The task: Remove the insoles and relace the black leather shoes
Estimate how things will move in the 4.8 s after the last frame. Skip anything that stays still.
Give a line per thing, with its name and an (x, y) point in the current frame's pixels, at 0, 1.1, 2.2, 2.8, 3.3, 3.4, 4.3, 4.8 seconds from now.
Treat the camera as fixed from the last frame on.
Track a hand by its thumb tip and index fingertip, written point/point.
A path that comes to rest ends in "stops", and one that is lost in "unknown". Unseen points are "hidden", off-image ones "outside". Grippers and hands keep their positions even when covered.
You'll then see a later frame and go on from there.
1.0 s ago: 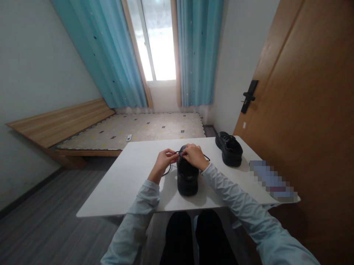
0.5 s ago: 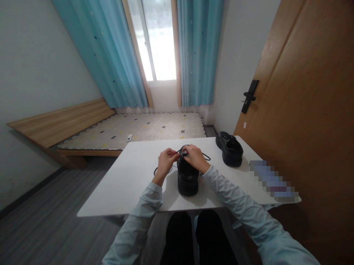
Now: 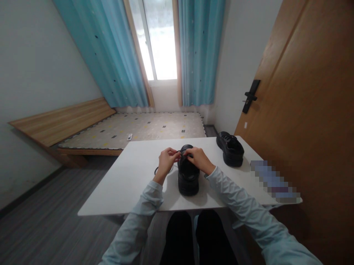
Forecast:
black shoelace: (181, 152) (181, 154) (189, 155) (194, 153) stops
left hand: (181, 153)/(177, 154) (182, 155)/(179, 158) (185, 148)/(183, 145) (184, 153)/(184, 153) (198, 156)/(193, 157) (196, 156)/(194, 157) (192, 158)/(192, 156) (192, 157)/(193, 156)
right hand: (187, 158)/(183, 156) (184, 155)/(183, 157) (205, 154)/(206, 157) (230, 146)/(233, 147) (235, 141)/(236, 141) (237, 139)/(238, 141) (213, 148)/(209, 146) (200, 156)/(196, 157)

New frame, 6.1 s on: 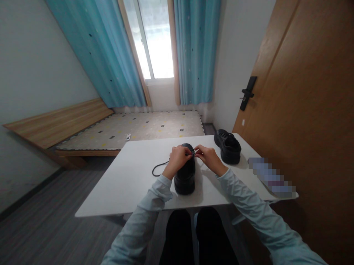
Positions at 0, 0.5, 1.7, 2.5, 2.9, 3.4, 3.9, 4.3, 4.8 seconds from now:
black shoelace: (193, 152) (185, 152) (183, 154) (181, 153) stops
left hand: (190, 155)/(191, 154) (181, 148)/(180, 150) (175, 156)/(172, 157) (176, 156)/(176, 155) (180, 154)/(177, 153) stops
right hand: (196, 155)/(193, 152) (191, 160)/(191, 153) (198, 154)/(193, 154) (184, 157)/(184, 158) stops

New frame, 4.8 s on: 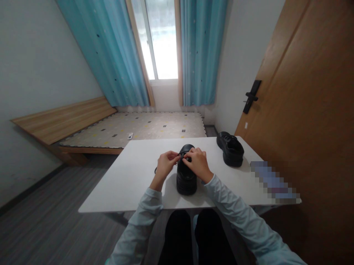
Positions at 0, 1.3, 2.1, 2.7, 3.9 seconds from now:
black shoelace: (181, 155) (179, 155) (179, 155) (179, 155) (191, 151)
left hand: (182, 157)/(179, 157) (174, 165)/(170, 165) (169, 151)/(170, 151) (178, 146)/(179, 145) (194, 148)/(197, 147)
right hand: (183, 158)/(184, 160) (193, 165)/(193, 168) (191, 168)/(192, 169) (196, 158)/(194, 153) (196, 150)/(196, 150)

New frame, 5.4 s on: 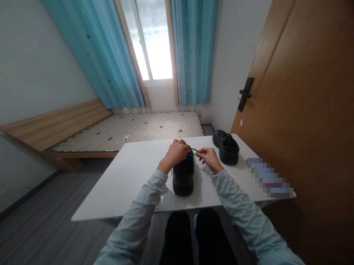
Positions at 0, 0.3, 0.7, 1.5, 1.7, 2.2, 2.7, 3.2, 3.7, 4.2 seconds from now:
black shoelace: (191, 149) (191, 150) (192, 151) (189, 151) (185, 151) (186, 150) (184, 149) (183, 149) (183, 150) (182, 147)
left hand: (190, 151)/(189, 151) (187, 152)/(190, 153) (187, 153)/(190, 153) (186, 152)/(186, 151) (181, 148)/(181, 149) (168, 148)/(170, 149) (162, 138)/(155, 136) (151, 133)/(144, 134) (148, 133)/(142, 133) (153, 126)/(148, 126)
right hand: (193, 153)/(197, 155) (191, 154)/(195, 156) (190, 154)/(197, 156) (193, 153)/(194, 153) (194, 150)/(195, 151) (198, 148)/(199, 147) (196, 152)/(199, 151) (196, 153)/(196, 152) (198, 154)/(198, 154) (196, 147)/(189, 144)

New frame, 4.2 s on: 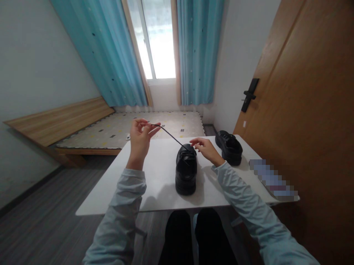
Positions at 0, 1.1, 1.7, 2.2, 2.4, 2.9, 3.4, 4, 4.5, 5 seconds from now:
black shoelace: (181, 145) (183, 143) (189, 145) (188, 146) (186, 148) (186, 151) (187, 152) (185, 150) (181, 149) (180, 147)
left hand: (152, 123)/(146, 123) (186, 129)/(182, 128) (186, 132)/(182, 130) (181, 136)/(181, 136) (182, 149)/(182, 150) (185, 155)/(186, 153) (188, 151)/(184, 154) (186, 152)/(184, 151) (174, 148)/(177, 147) (166, 144)/(168, 143)
right hand: (196, 146)/(189, 143) (185, 130)/(186, 132) (184, 133)/(186, 136) (185, 139)/(184, 140) (188, 144)/(186, 146) (191, 149)/(190, 151) (189, 152)/(189, 153) (187, 149)/(187, 148) (182, 151)/(182, 154) (182, 155)/(184, 155)

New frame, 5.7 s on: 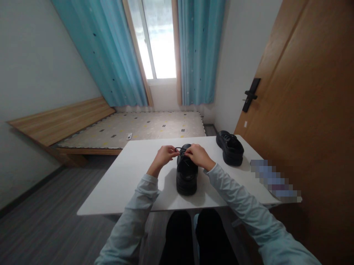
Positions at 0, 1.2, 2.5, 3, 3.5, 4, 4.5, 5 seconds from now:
black shoelace: (181, 150) (181, 152) (193, 153) (193, 152) stops
right hand: (186, 154)/(185, 155) (185, 156)/(184, 155) (203, 148)/(203, 150) (206, 146)/(206, 148) (200, 147)/(205, 148) (204, 148)/(203, 144) (212, 145)/(211, 147) (207, 145)/(211, 145)

